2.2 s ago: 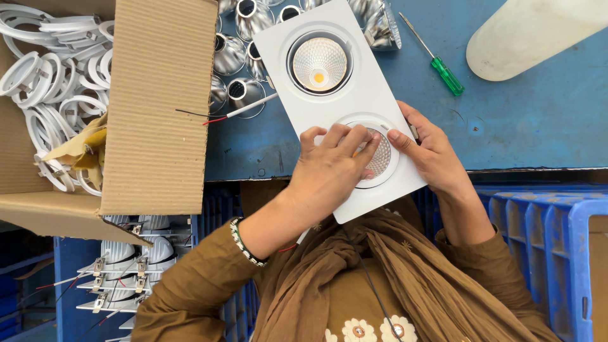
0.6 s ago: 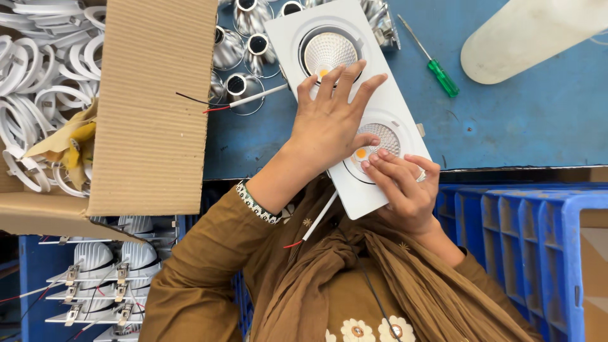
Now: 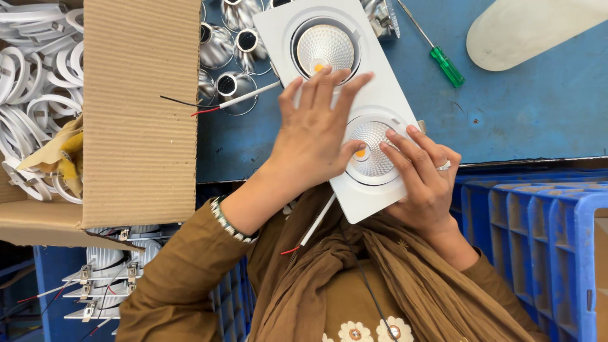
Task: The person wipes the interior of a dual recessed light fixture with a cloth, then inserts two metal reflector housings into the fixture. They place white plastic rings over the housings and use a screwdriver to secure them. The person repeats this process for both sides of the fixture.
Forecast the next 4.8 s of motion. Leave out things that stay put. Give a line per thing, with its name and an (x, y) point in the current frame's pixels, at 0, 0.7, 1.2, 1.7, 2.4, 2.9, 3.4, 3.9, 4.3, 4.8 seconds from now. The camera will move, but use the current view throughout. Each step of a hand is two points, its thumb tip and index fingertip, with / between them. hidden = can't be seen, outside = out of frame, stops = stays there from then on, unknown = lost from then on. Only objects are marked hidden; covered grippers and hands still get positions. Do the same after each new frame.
white dual recessed light fixture: (342, 103) (343, 94) (347, 101) (350, 97) (353, 96) (354, 91) (352, 91) (353, 93) (351, 95) (358, 96)
left hand: (363, 147)/(365, 79) (374, 126)/(377, 89) (362, 130)/(370, 106) (336, 167)/(369, 134) (347, 150)/(372, 130) (369, 140)/(387, 133) (368, 141)/(381, 135) (343, 161)/(368, 143) (341, 143)/(336, 121) (343, 131)/(355, 121)
right hand: (370, 175)/(385, 144) (368, 167)/(377, 150) (389, 174)/(384, 163) (395, 165)/(406, 150) (385, 169)/(384, 158) (381, 163)/(391, 147) (390, 153)/(400, 141) (438, 102)/(436, 70) (425, 103)/(410, 96) (425, 108)/(409, 99)

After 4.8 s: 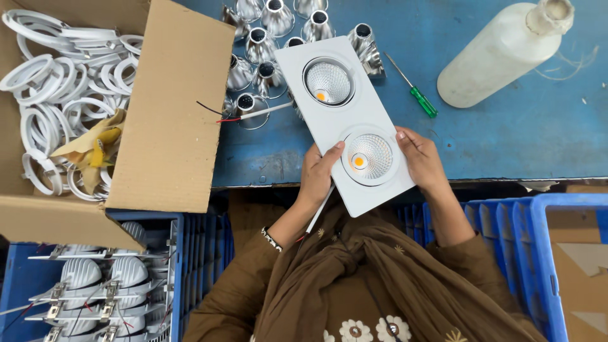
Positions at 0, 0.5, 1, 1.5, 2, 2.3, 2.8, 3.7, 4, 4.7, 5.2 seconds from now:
white dual recessed light fixture: (348, 122) (351, 123) (350, 123) (335, 123) (351, 135) (361, 137) (361, 134) (354, 135) (354, 128) (352, 122) (357, 124)
left hand: (337, 144)/(346, 139) (335, 141)/(348, 136) (330, 141)/(341, 137) (291, 143)/(307, 142) (315, 149)/(325, 148) (336, 151)/(342, 147) (345, 159)/(337, 146) (334, 155)/(306, 120) (386, 156)/(384, 88) (373, 179)/(382, 133) (374, 187)/(381, 138)
right hand: (398, 132)/(386, 128) (333, 177)/(345, 104) (394, 141)/(393, 84) (384, 160)/(372, 134) (393, 163)/(386, 142) (380, 181)/(394, 138) (360, 189)/(388, 126) (370, 201)/(361, 187) (374, 190)/(365, 173) (365, 186)/(380, 163) (394, 184)/(414, 127)

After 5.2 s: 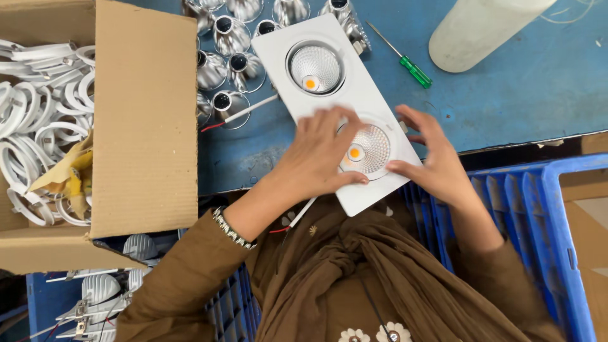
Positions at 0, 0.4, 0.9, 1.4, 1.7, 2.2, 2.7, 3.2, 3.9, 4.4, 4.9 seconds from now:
white dual recessed light fixture: (337, 110) (339, 106) (333, 107) (341, 107) (358, 106) (342, 109) (329, 110) (329, 110) (329, 110) (326, 108) (332, 110)
left hand: (363, 179)/(365, 124) (366, 168)/(358, 86) (365, 153)/(359, 103) (351, 213)/(373, 136) (327, 193)/(388, 131) (327, 191)/(362, 138) (329, 178)/(346, 145) (337, 180)/(347, 144) (342, 182)/(347, 146) (342, 174)/(349, 152) (331, 186)/(353, 159)
right hand: (384, 173)/(403, 106) (367, 156)/(370, 94) (365, 125)/(365, 96) (358, 208)/(377, 153) (359, 188)/(366, 161) (361, 179)/(357, 168) (359, 176)/(350, 169) (359, 176)/(367, 157) (366, 168)/(370, 151) (367, 174)/(363, 141) (391, 158)/(391, 108)

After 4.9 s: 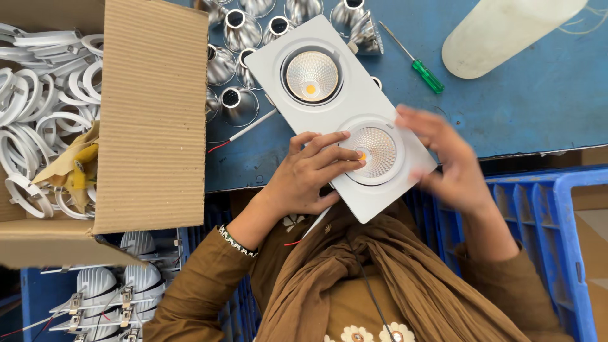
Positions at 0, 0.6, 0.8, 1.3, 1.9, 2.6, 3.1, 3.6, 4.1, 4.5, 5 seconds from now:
white dual recessed light fixture: (339, 116) (339, 125) (334, 122) (348, 116) (350, 118) (341, 113) (334, 124) (323, 141) (332, 133) stops
white plastic ring: hidden hidden hidden outside outside (259, 159) (239, 187) (297, 78) (315, 75) (324, 80) (316, 83)
left hand: (337, 192)/(360, 166) (353, 191)/(359, 168) (333, 185)/(337, 158) (8, 115)/outside outside (268, 186)/(265, 160) (259, 210)/(240, 144) (322, 106)/(291, 38) (343, 100)/(308, 32) (344, 103)/(316, 39) (328, 113)/(309, 49)
right hand: (398, 166)/(399, 116) (387, 136)/(383, 111) (389, 134)/(383, 112) (365, 101)/(361, 104) (370, 98)/(360, 99) (366, 97)/(355, 95) (363, 113)/(353, 106) (351, 129)/(342, 116) (361, 122)/(352, 115) stops

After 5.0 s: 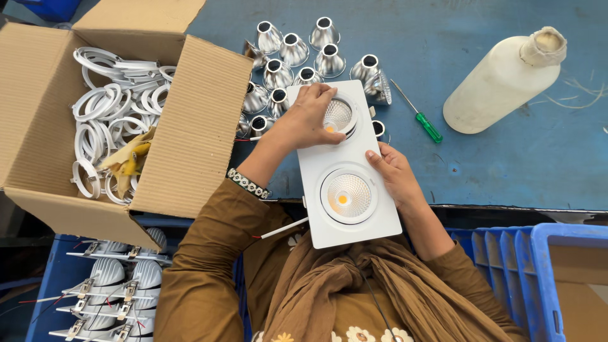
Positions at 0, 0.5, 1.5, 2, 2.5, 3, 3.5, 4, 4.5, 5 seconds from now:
white dual recessed light fixture: (343, 159) (342, 159) (342, 163) (344, 161) (320, 166) (318, 157) (323, 155) (337, 140) stops
white plastic ring: (333, 115) (333, 115) (334, 119) (334, 121) (312, 127) (289, 123) (293, 122) (321, 103) (319, 101) (324, 103)
green-handled screwdriver: (418, 114) (418, 114) (418, 114) (418, 114) (418, 114) (418, 114) (418, 114) (408, 115) (442, 146) (410, 236)
left hand: (341, 140)/(332, 90) (340, 144)/(335, 95) (386, 112)/(358, 63) (352, 100)/(322, 53) (292, 143)/(285, 123) (278, 148)/(275, 137) (301, 175)/(300, 160) (321, 165)/(324, 150) (320, 163)/(323, 146) (312, 159)/(319, 143)
right hand: (368, 150)/(359, 146) (367, 152)/(360, 145) (368, 155)/(360, 147) (369, 154)/(360, 149) (347, 162)/(342, 147) (332, 143)/(323, 125) (341, 130)/(331, 115) (404, 124)/(407, 112) (438, 162)/(438, 149) (403, 245)/(403, 230)

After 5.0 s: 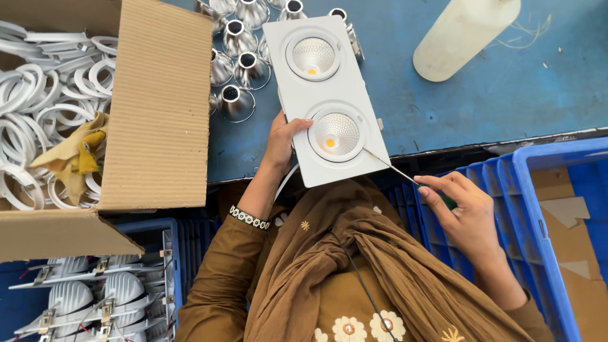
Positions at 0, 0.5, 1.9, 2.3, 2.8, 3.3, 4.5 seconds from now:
white plastic ring: (313, 55) (314, 54) (319, 55) (315, 51) (330, 56) (331, 55) (335, 60)
green-handled screwdriver: (416, 183) (410, 179) (403, 184) (424, 166) (409, 122) (405, 117) (388, 125)
left hand: (307, 121)/(310, 104) (308, 122)/(310, 104) (308, 122)/(310, 104) (302, 120)/(305, 104) (292, 114)/(300, 100) (294, 113)/(299, 102) (313, 106)/(301, 87)
right hand: (421, 189)/(418, 175) (417, 187)/(412, 173) (406, 191)/(407, 180) (431, 171)/(429, 155) (413, 126)/(410, 116) (409, 118)/(404, 109) (385, 128)/(386, 121)

